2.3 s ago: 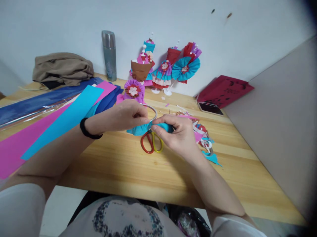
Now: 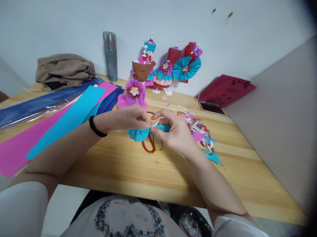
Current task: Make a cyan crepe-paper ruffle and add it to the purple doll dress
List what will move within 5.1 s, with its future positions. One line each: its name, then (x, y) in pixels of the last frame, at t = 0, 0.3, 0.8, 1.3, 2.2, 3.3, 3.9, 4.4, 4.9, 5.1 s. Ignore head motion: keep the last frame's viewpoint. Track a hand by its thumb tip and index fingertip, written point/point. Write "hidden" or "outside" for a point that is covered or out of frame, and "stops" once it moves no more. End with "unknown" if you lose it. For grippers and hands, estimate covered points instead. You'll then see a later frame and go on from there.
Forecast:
cyan crepe-paper ruffle strip: (146, 132) (147, 129) (147, 130) (147, 132) (148, 131) (154, 121) (150, 124) (151, 123) (150, 132) (149, 131)
thin white tape roll: (151, 119) (149, 116) (149, 117) (150, 117) (150, 116) (152, 112) (151, 110) (147, 108) (148, 114) (147, 112)
left hand: (150, 128)/(140, 132) (149, 124)/(137, 127) (149, 125)/(139, 129) (152, 127)/(138, 128) (153, 125)/(138, 126) (158, 118)/(146, 124) (157, 117)/(138, 120) (151, 116)/(136, 120) (147, 125)/(138, 129) (146, 123)/(138, 127)
right hand: (151, 129)/(152, 124) (155, 125)/(157, 122) (154, 129)/(153, 132) (155, 126)/(160, 129) (158, 126)/(160, 128) (175, 117)/(175, 99) (164, 127)/(159, 128) (172, 137)/(167, 136) (155, 127)/(158, 128) (157, 126)/(156, 128)

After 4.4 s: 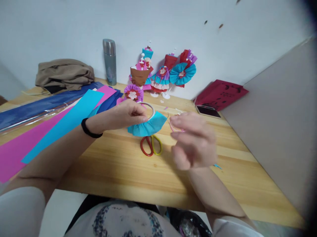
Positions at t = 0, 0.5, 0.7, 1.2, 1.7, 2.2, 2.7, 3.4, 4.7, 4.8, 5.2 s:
cyan crepe-paper ruffle strip: (149, 126) (148, 135) (147, 134) (148, 135) (148, 135) (148, 135) (145, 135) (144, 133) (144, 133) stops
thin white tape roll: (145, 112) (146, 117) (145, 115) (146, 116) stops
left hand: (149, 120)/(135, 124) (145, 128)/(137, 132) (144, 126)/(136, 130) (147, 128)/(135, 130) (147, 128)/(136, 130) (149, 128)/(136, 131) (148, 127)/(138, 131) (141, 123)/(134, 125) (142, 123)/(136, 127) (143, 124)/(137, 129) (145, 126)/(137, 130)
right hand: (169, 139)/(163, 138) (153, 130)/(155, 131) (155, 129)/(154, 131) (153, 129)/(153, 132) (154, 127)/(157, 130) (156, 131)/(153, 133) (151, 129)/(148, 131) (152, 126)/(153, 128) (151, 128)/(151, 133) (151, 128)/(152, 132) (150, 129)/(152, 128)

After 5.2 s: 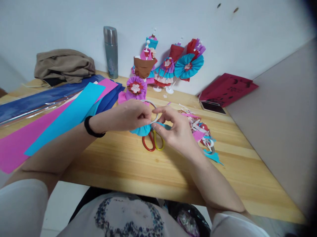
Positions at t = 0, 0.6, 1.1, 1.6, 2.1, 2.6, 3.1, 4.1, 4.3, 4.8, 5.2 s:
cyan crepe-paper ruffle strip: (146, 130) (161, 104) (158, 106) (152, 127) (150, 134) (149, 136) (152, 133) (150, 135) (150, 137) (154, 137) (152, 138)
thin white tape roll: (149, 112) (167, 95) (164, 95) (153, 109) (156, 118) (157, 121) (156, 118) (156, 118) (155, 118) (156, 122) (156, 124)
left hand: (148, 121)/(140, 125) (165, 120)/(160, 114) (168, 114)/(158, 125) (154, 116)/(142, 122) (155, 128)/(148, 133) (153, 130)/(150, 136) (158, 129)/(145, 133) (157, 128)/(144, 132) (156, 131)/(144, 135) (159, 135)/(146, 135) (163, 136)/(147, 136)
right hand: (153, 124)/(155, 123) (168, 106)/(171, 109) (166, 107)/(167, 110) (156, 122)/(156, 124) (156, 126)/(156, 121) (155, 133)/(154, 122) (161, 128)/(163, 124) (161, 126)/(166, 128) (161, 128)/(159, 127) (159, 130)/(163, 130) (155, 133)/(159, 129)

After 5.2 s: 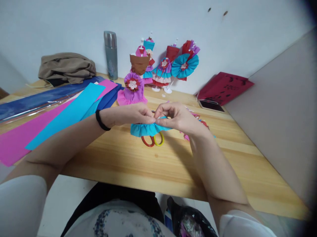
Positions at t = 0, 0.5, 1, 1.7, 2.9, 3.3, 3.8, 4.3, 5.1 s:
cyan crepe-paper ruffle strip: (150, 129) (152, 140) (147, 128) (141, 140) (141, 155) (137, 157) (139, 152) (137, 154) (139, 152)
thin white tape roll: (153, 115) (147, 123) (140, 120) (137, 133) (136, 138) (136, 139) (138, 136) (138, 136) (139, 133)
left hand: (160, 126)/(144, 127) (154, 141)/(139, 143) (143, 131)/(135, 137) (143, 134)/(145, 141) (136, 152)/(128, 153) (137, 154)/(129, 156) (140, 148)/(134, 150) stops
right hand: (152, 124)/(156, 121) (155, 135)/(151, 132) (173, 108)/(149, 120) (144, 141)/(149, 142) (142, 151)/(147, 148) (141, 154)/(145, 152) (142, 146)/(145, 150) (141, 148)/(143, 152) (141, 146)/(145, 146)

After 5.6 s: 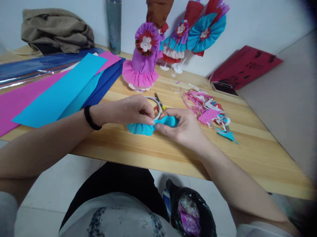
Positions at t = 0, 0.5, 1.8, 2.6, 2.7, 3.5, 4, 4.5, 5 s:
cyan crepe-paper ruffle strip: (148, 129) (150, 129) (151, 129) (150, 130) (150, 131) (152, 133) (152, 134) (152, 131) (153, 129)
thin white tape roll: (151, 109) (151, 108) (151, 109) (152, 109) (152, 109) (152, 113) (152, 116) (153, 112) (152, 112)
left hand: (155, 124)/(146, 127) (154, 124)/(147, 126) (154, 126)/(146, 128) (154, 126)/(145, 129) (153, 127)/(144, 129) (153, 130)/(144, 132) (155, 126)/(138, 124) (155, 124)/(144, 127) (154, 123)/(142, 127)
right hand: (154, 125)/(159, 126) (156, 124)/(158, 127) (159, 122)/(162, 125) (156, 122)/(161, 124) (156, 123)/(161, 124) (157, 130)/(156, 125) (158, 128)/(157, 124) (153, 127)/(160, 124) (156, 122)/(164, 123)

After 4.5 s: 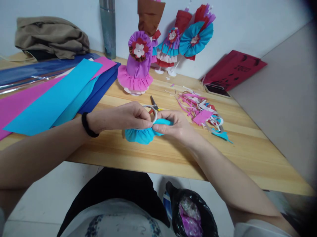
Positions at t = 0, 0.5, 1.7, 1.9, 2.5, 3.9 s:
cyan crepe-paper ruffle strip: (147, 134) (148, 132) (149, 124) (149, 124) (148, 127) (149, 128)
thin white tape roll: (148, 116) (147, 116) (147, 106) (146, 106) (147, 110) (148, 112)
left hand: (151, 127)/(139, 131) (149, 126)/(137, 131) (151, 117)/(137, 121) (149, 117)/(134, 120) (150, 119)/(137, 123) (150, 122)/(137, 125)
right hand: (148, 130)/(155, 127) (150, 126)/(159, 126) (156, 121)/(161, 129) (153, 119)/(158, 123) (150, 121)/(157, 124) (149, 122)/(157, 122)

